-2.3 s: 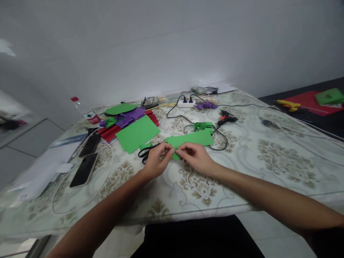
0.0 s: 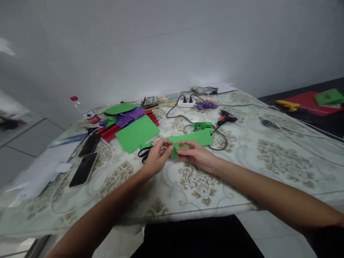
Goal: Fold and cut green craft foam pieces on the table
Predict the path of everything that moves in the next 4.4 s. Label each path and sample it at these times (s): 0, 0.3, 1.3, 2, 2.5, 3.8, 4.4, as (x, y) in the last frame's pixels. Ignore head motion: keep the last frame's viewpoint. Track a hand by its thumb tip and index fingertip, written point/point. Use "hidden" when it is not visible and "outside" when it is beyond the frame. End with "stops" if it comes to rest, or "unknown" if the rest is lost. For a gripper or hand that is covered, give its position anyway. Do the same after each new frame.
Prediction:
small folded green foam strip: (175, 150) (175, 151) (174, 151) (174, 148) (177, 147) (194, 133) (195, 133)
black-handled scissors: (146, 152) (146, 152) (146, 152) (146, 152) (156, 147) (169, 139) (172, 148)
left hand: (173, 147)/(172, 146) (174, 148)/(172, 146) (170, 147)/(169, 144) (166, 142)/(166, 141) (151, 151)/(150, 147) (171, 155)/(167, 153) (173, 159)/(164, 161)
right hand: (177, 151)/(177, 145) (177, 152)/(176, 143) (178, 150)/(177, 147) (180, 148)/(179, 146) (185, 143)/(185, 139) (193, 129)/(197, 124) (194, 128)/(197, 123)

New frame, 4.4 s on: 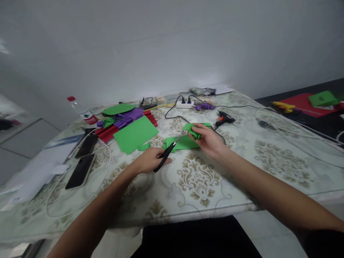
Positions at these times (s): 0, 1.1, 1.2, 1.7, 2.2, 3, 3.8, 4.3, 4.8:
small folded green foam strip: (193, 133) (190, 133) (190, 134) (184, 135) stops
right hand: (192, 128)/(195, 124) (189, 130)/(194, 127) (188, 132)/(192, 129) (185, 135)/(190, 131) stops

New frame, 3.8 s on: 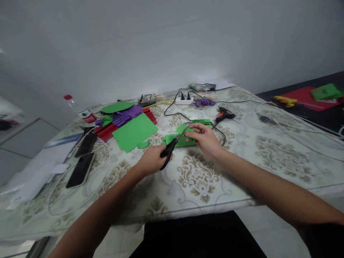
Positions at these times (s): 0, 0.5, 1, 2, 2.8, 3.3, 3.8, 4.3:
small folded green foam strip: (183, 131) (183, 131) (183, 132) (183, 131) (181, 141) (178, 142) (179, 148) (175, 148)
black-handled scissors: (173, 144) (173, 144) (173, 144) (173, 144) (167, 136) (161, 133) (163, 134) (159, 132)
left hand: (171, 154)/(166, 157) (171, 155)/(166, 158) (170, 155)/(166, 158) (170, 155)/(166, 158) (174, 150)/(168, 151) (173, 147)/(167, 148) (174, 150)/(168, 148) (171, 147)/(165, 145)
right hand: (184, 133)/(189, 128) (184, 133)/(189, 128) (185, 133)/(189, 128) (185, 133)/(189, 129) (180, 140)/(182, 137) (178, 142)/(184, 140) (177, 153)/(181, 142) (177, 151)/(178, 144)

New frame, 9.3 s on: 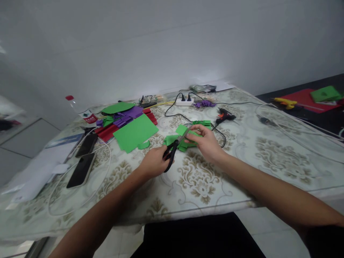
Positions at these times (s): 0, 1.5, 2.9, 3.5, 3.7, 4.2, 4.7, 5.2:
small folded green foam strip: (184, 132) (184, 132) (180, 141) (182, 143) (181, 145) (180, 152) (175, 144) (173, 145)
black-handled scissors: (175, 145) (174, 144) (169, 139) (166, 144) (166, 145) (169, 142) stops
left hand: (170, 157)/(167, 158) (170, 156)/(166, 157) (166, 150)/(162, 154) (162, 151)/(158, 152) (163, 152)/(160, 152) (172, 152)/(175, 149) (168, 145)/(167, 147) (167, 143)/(165, 146)
right hand: (185, 135)/(191, 130) (185, 134)/(191, 130) (184, 135)/(186, 132) (177, 150)/(176, 139) (177, 153)/(174, 141) (177, 162)/(172, 148) (175, 151)/(175, 146) (176, 152)/(177, 148)

